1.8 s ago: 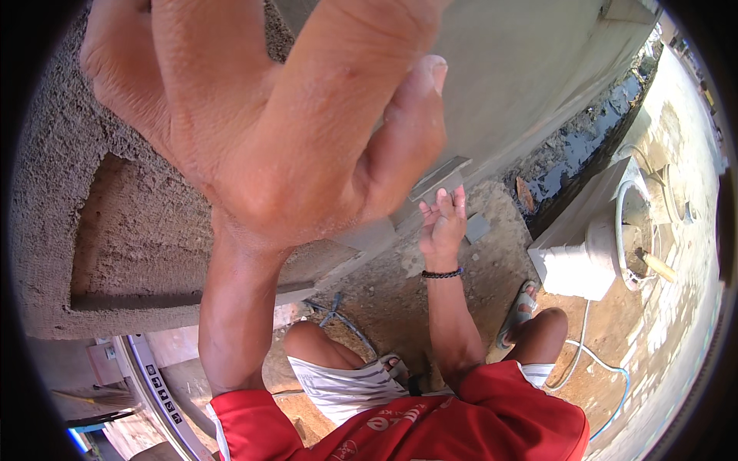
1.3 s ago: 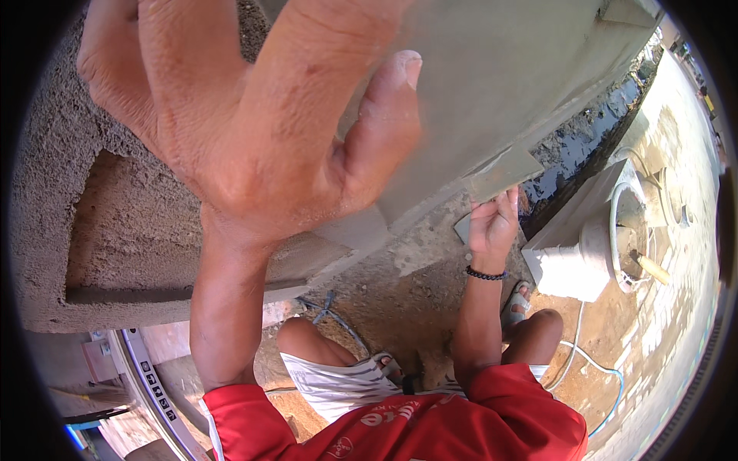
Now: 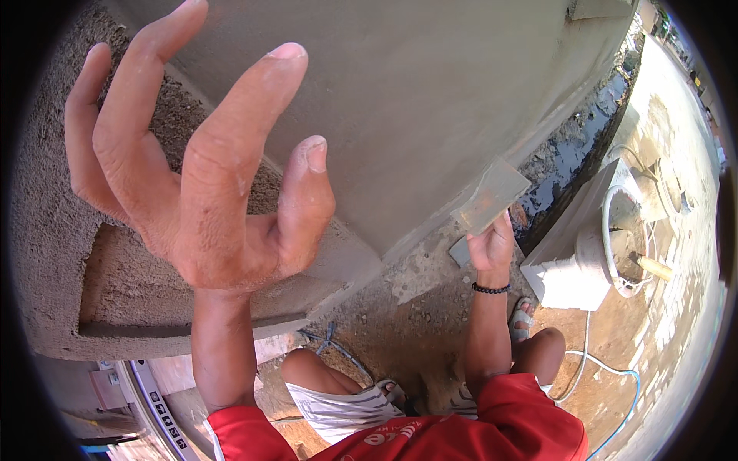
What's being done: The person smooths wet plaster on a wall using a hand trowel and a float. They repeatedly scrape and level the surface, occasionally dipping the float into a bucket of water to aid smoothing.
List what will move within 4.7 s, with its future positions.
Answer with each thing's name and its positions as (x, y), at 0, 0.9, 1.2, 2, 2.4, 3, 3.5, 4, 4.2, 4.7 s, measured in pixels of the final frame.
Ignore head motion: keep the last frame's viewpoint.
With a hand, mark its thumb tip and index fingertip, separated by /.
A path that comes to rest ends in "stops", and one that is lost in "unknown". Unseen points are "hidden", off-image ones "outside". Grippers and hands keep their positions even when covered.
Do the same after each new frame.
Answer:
small rectangular plastering float: (492, 197) (482, 156) (435, 194) (429, 258) (427, 270) (399, 276) (399, 276) (409, 279) (407, 271) (401, 265)
left hand: (278, 132)/(274, 62) (252, 135)/(228, 57) (230, 136)/(194, 80) (197, 181)/(192, 152) (379, 298)/(387, 278) (345, 338)/(345, 321) (348, 333)/(347, 316) (324, 310)/(329, 291) (298, 278)/(301, 250) (310, 201)/(301, 168)
right hand: (494, 205)/(494, 183) (484, 161)/(490, 149) (434, 209)/(442, 188) (436, 263)/(431, 255) (437, 271)/(431, 262) (409, 281)/(402, 273) (412, 275)/(404, 269) (421, 278)/(411, 269) (420, 272)/(410, 265) (410, 267)/(403, 263)

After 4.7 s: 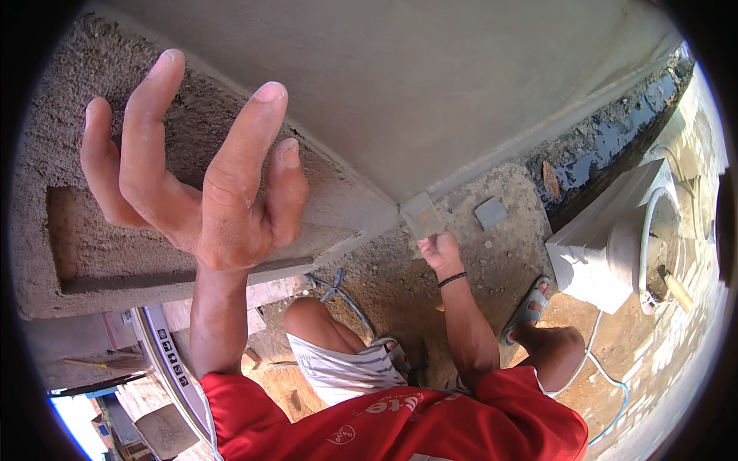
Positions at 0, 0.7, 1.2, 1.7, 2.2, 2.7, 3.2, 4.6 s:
small rectangular plastering float: (422, 217) (418, 196) (407, 176) (458, 217) (420, 208) (413, 200) (402, 179) (405, 216)
left hand: (286, 133)/(271, 87) (296, 135)/(301, 98) (298, 128)/(304, 106) (177, 132)/(144, 55) unknown
right hand: (432, 221)/(425, 216) (431, 202)/(424, 201) (423, 177)/(413, 179) (467, 215)/(462, 214) (433, 212)/(429, 217) (429, 204)/(415, 208) (422, 185)/(404, 190) (415, 228)/(410, 222)

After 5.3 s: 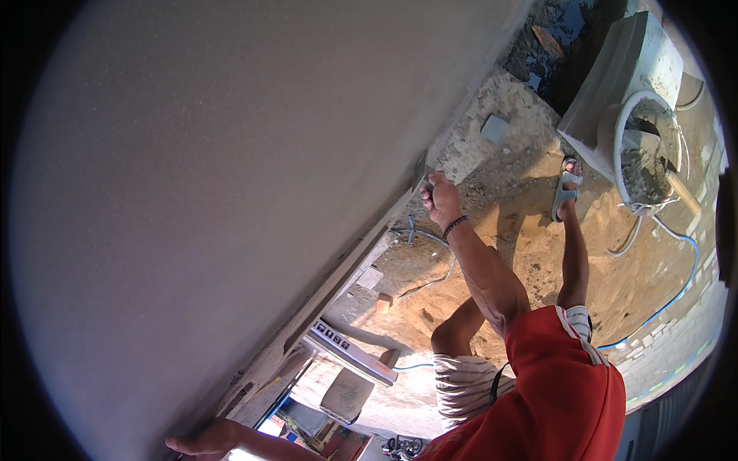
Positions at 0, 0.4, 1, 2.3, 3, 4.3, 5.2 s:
small rectangular plastering float: (421, 169) (393, 208) (440, 190) (425, 173) (433, 175) (452, 171) (387, 216)
left hand: (162, 436)/(151, 447) (154, 428)/(143, 457) (153, 436)/(143, 453) (162, 437)/(143, 451) (166, 396)/(139, 418) unknown
right hand: (431, 176)/(428, 173) (397, 217)/(403, 209) (452, 193)/(447, 187) (430, 173)/(431, 172) (440, 181)/(438, 177) (464, 176)/(457, 171) (396, 228)/(395, 212)

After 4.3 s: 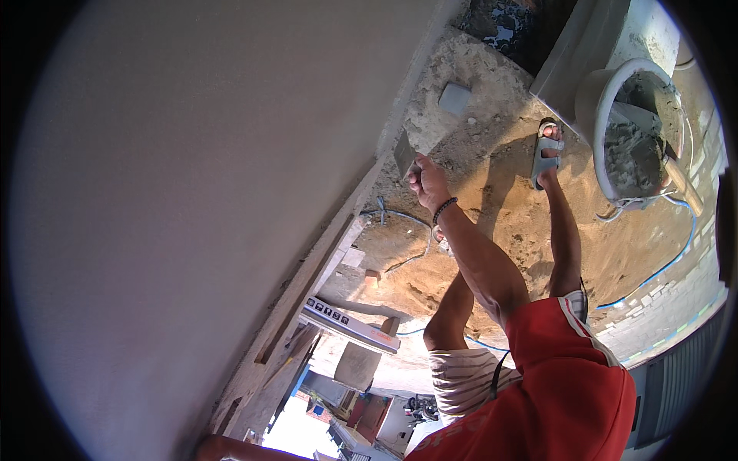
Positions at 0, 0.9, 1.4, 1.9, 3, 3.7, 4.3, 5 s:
small rectangular plastering float: (405, 156) (315, 246) (348, 189) (365, 181) (376, 177) (337, 209) (326, 237) (405, 110)
right hand: (418, 159)/(411, 153) (323, 261)/(326, 237) (357, 199)/(359, 184) (378, 189)/(376, 174) (385, 190)/(385, 172) (338, 223)/(350, 204) (334, 249)/(337, 229) (422, 113)/(415, 111)

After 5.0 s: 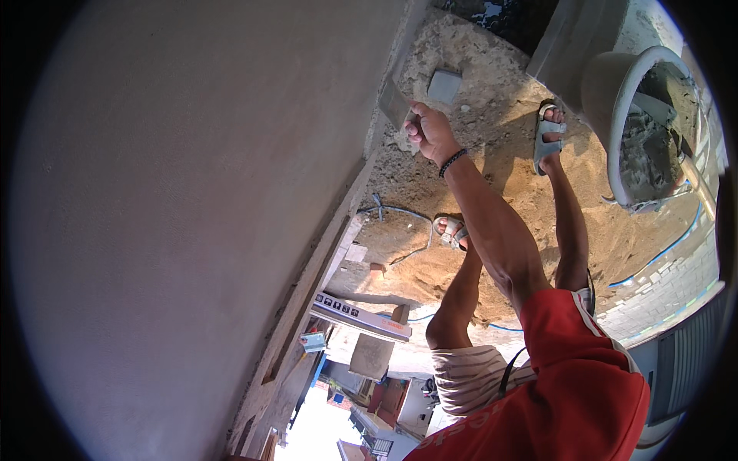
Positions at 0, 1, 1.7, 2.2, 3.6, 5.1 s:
small rectangular plastering float: (394, 104) (304, 286) (378, 130) (302, 291) (301, 248) (424, 62)
right hand: (413, 105)/(405, 104) (325, 302)/(322, 265) (390, 131)/(388, 125) (324, 295)/(319, 269) (313, 281)/(315, 239) (446, 67)/(437, 61)

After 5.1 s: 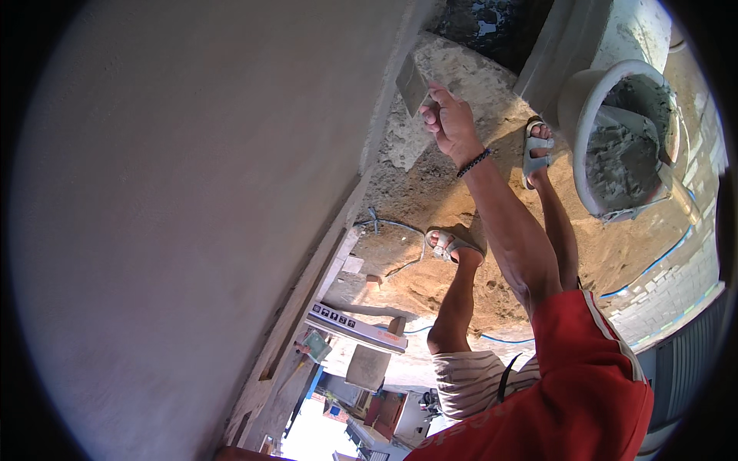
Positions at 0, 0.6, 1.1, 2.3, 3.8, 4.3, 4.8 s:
small rectangular plastering float: (413, 86) (356, 114) (406, 98) (422, 38) (470, 193) (463, 191) (459, 193)
right hand: (433, 91)/(425, 85) (364, 126)/(373, 112) (429, 106)/(420, 99) (439, 43)/(433, 41) (497, 197)/(484, 209) (416, 42)/(414, 24) (394, 38)/(394, 23)

